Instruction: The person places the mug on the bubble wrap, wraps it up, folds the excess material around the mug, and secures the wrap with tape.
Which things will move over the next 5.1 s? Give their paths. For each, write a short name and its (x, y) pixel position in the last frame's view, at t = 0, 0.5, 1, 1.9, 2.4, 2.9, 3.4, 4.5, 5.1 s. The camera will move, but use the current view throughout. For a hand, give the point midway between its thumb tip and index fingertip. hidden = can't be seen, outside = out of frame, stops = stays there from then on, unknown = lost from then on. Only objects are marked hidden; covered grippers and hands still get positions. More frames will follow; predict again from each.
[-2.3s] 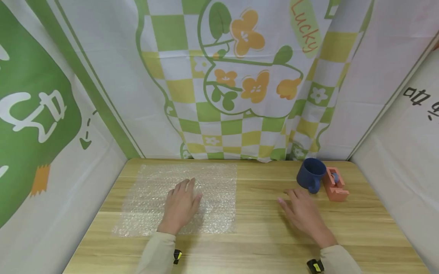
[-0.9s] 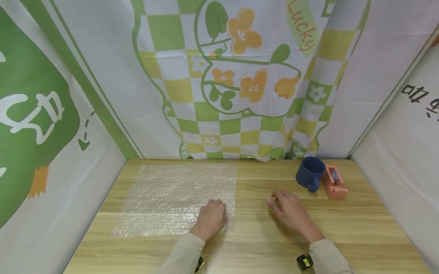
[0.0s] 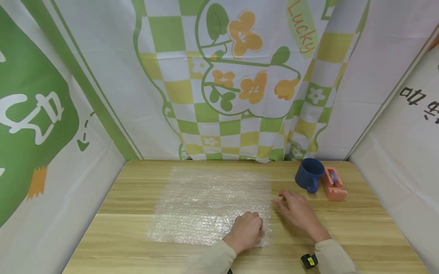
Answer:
clear bubble wrap sheet: (215, 205) (216, 207) (216, 207) (221, 206) (244, 203) stops
left hand: (254, 229) (232, 205) (206, 194) (195, 195) (196, 195) (204, 204) (210, 218) stops
right hand: (269, 196) (265, 197) (264, 194) (261, 201) (284, 196) (290, 194) (303, 191) (304, 179) (306, 177)

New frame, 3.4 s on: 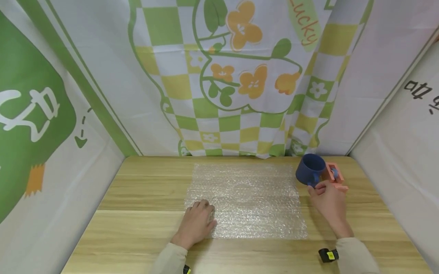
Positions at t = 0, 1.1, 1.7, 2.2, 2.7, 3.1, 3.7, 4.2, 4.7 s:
dark blue mug: (311, 170) (310, 169) (310, 169) (309, 160) (297, 161) (275, 169) (254, 179) (250, 183) (250, 183)
right hand: (304, 187) (304, 175) (306, 173) (307, 167) (295, 171) (276, 179) (253, 186) (249, 192) (253, 189)

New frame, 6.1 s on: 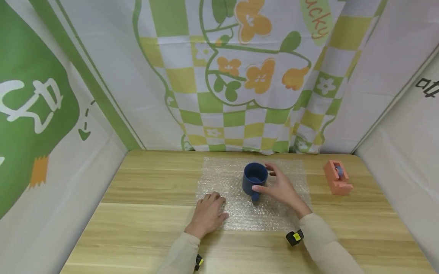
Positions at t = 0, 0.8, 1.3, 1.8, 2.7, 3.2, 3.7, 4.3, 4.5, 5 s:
clear bubble wrap sheet: (255, 193) (255, 193) (255, 192) (255, 192) (244, 191) stops
right hand: (253, 174) (292, 218) (298, 204) (295, 195) (250, 160) (238, 160) (237, 161) (237, 169) (237, 172) (236, 173)

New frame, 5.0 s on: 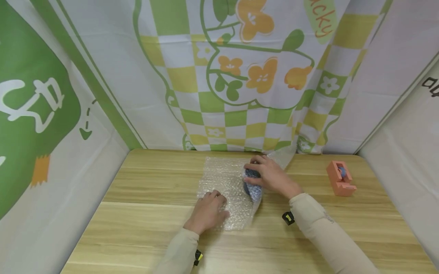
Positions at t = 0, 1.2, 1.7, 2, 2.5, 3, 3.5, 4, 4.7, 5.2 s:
clear bubble wrap sheet: (244, 190) (244, 190) (244, 188) (245, 188) (247, 187) (247, 187) (247, 188) (249, 188) (251, 188) (254, 187)
left hand: (221, 204) (207, 169) (214, 163) (223, 165) (233, 163) (232, 162) (232, 160) (234, 161) (239, 168) (245, 176)
right hand: (237, 173) (238, 173) (238, 173) (237, 172) (238, 172) (237, 173) (240, 170) (240, 172) (251, 165) (259, 166)

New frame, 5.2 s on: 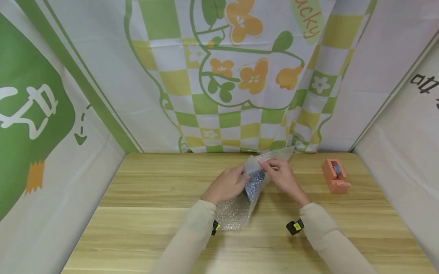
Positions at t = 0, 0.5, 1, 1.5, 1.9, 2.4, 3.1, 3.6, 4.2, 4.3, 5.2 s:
left hand: (241, 176) (246, 175) (247, 171) (248, 170) (248, 170) (249, 174) (250, 179) stops
right hand: (254, 166) (258, 176) (259, 180) (259, 180) (261, 180) (267, 171) (261, 188) (263, 187) (261, 185) (261, 186) (260, 189)

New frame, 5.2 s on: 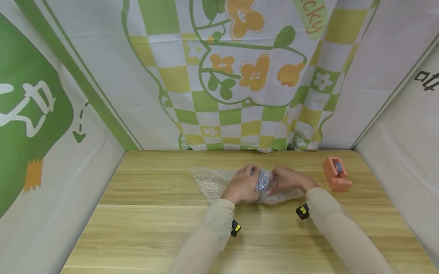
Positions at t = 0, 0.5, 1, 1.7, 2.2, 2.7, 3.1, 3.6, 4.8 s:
clear bubble wrap sheet: (255, 186) (255, 186) (254, 186) (253, 186) (252, 186) (250, 186) (249, 186) (248, 186) (245, 186)
dark blue mug: (258, 182) (258, 182) (258, 182) (258, 181) (258, 181) (256, 181) (256, 182) (254, 182) (248, 184)
right hand: (261, 187) (264, 187) (263, 188) (263, 176) (267, 174) (263, 170) (263, 169) (261, 167) (251, 176)

